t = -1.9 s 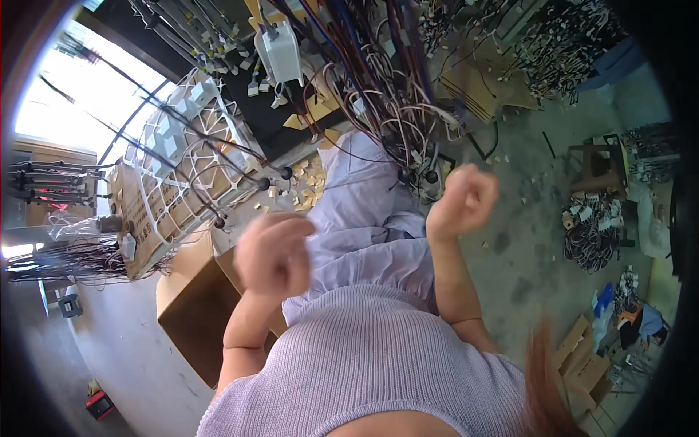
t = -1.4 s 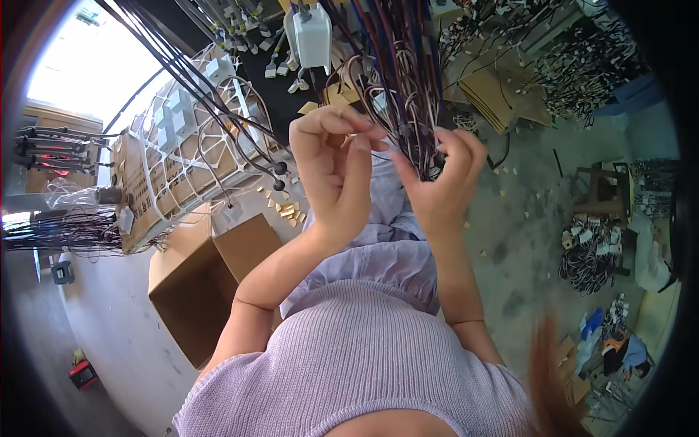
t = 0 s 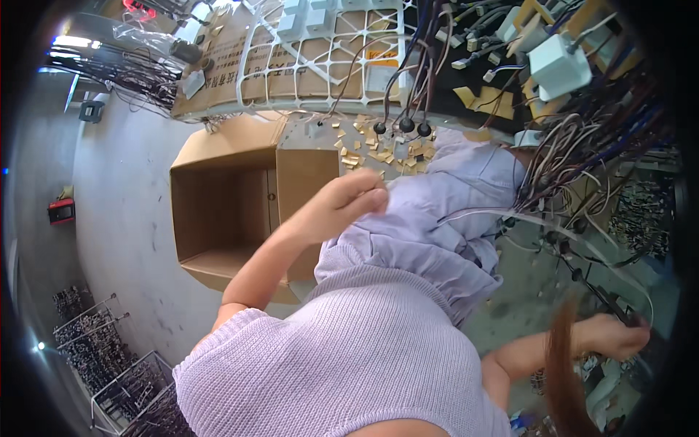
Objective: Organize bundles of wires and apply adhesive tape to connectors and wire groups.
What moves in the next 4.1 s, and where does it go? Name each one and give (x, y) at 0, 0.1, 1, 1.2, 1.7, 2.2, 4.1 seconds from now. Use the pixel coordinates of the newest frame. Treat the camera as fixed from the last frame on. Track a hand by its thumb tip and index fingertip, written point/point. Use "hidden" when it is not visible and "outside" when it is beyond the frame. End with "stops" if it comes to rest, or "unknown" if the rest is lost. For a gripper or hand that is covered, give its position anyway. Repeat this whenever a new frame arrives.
white adhesive lattice sheet with plastic covers: (317, 38) (317, 38) (317, 38) (317, 38) (303, 58) (289, 46) hidden
white wire with black tip: (568, 235) (612, 232) (407, 250) (510, 187) hidden hidden hidden
left hand: (392, 205)/(394, 202) (416, 216)/(419, 189) (356, 176)/(351, 170) (314, 117)/(292, 116) (251, 124)/(263, 129) (182, 123)/(192, 111) unknown
right hand: (644, 330)/(640, 313) (630, 308)/(612, 299) (406, 261)/(405, 215) (348, 160)/(359, 118) (418, 143)/(415, 161) (307, 106)/(319, 67) (446, 155)/(457, 152)

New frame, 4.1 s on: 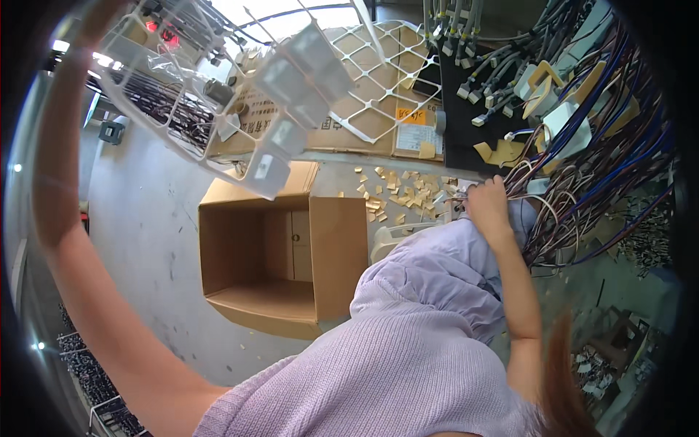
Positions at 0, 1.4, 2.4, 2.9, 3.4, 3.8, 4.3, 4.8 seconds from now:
white square plastic cover: hidden hidden (391, 250) (426, 267) (456, 310) (458, 311) (461, 236) (466, 236)
white wire with black tip: hidden hidden hidden (455, 243) (446, 281) (440, 276) (495, 241) (495, 233)
right hand: (466, 203)/(475, 200) (349, 92)/(351, 75) (407, 258)/(419, 223) (469, 249)/(470, 246) (460, 259)/(443, 260) (453, 268)/(441, 266) (511, 233)/(501, 237) (504, 237)/(507, 227)

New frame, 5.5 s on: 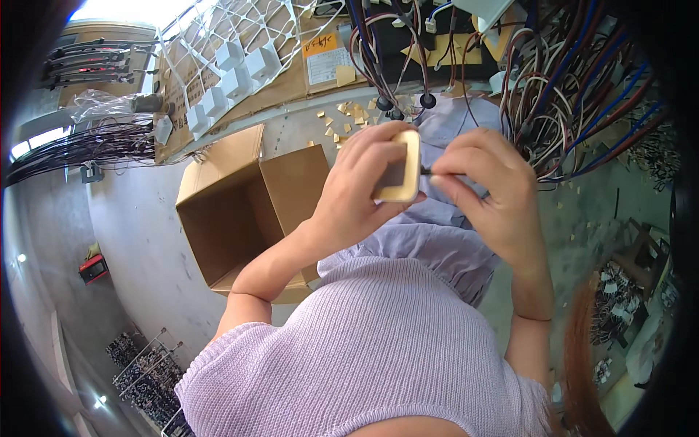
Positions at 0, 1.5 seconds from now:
left hand: (417, 198)/(408, 153) (395, 181)/(404, 174)
right hand: (448, 176)/(448, 164) (414, 200)/(422, 165)

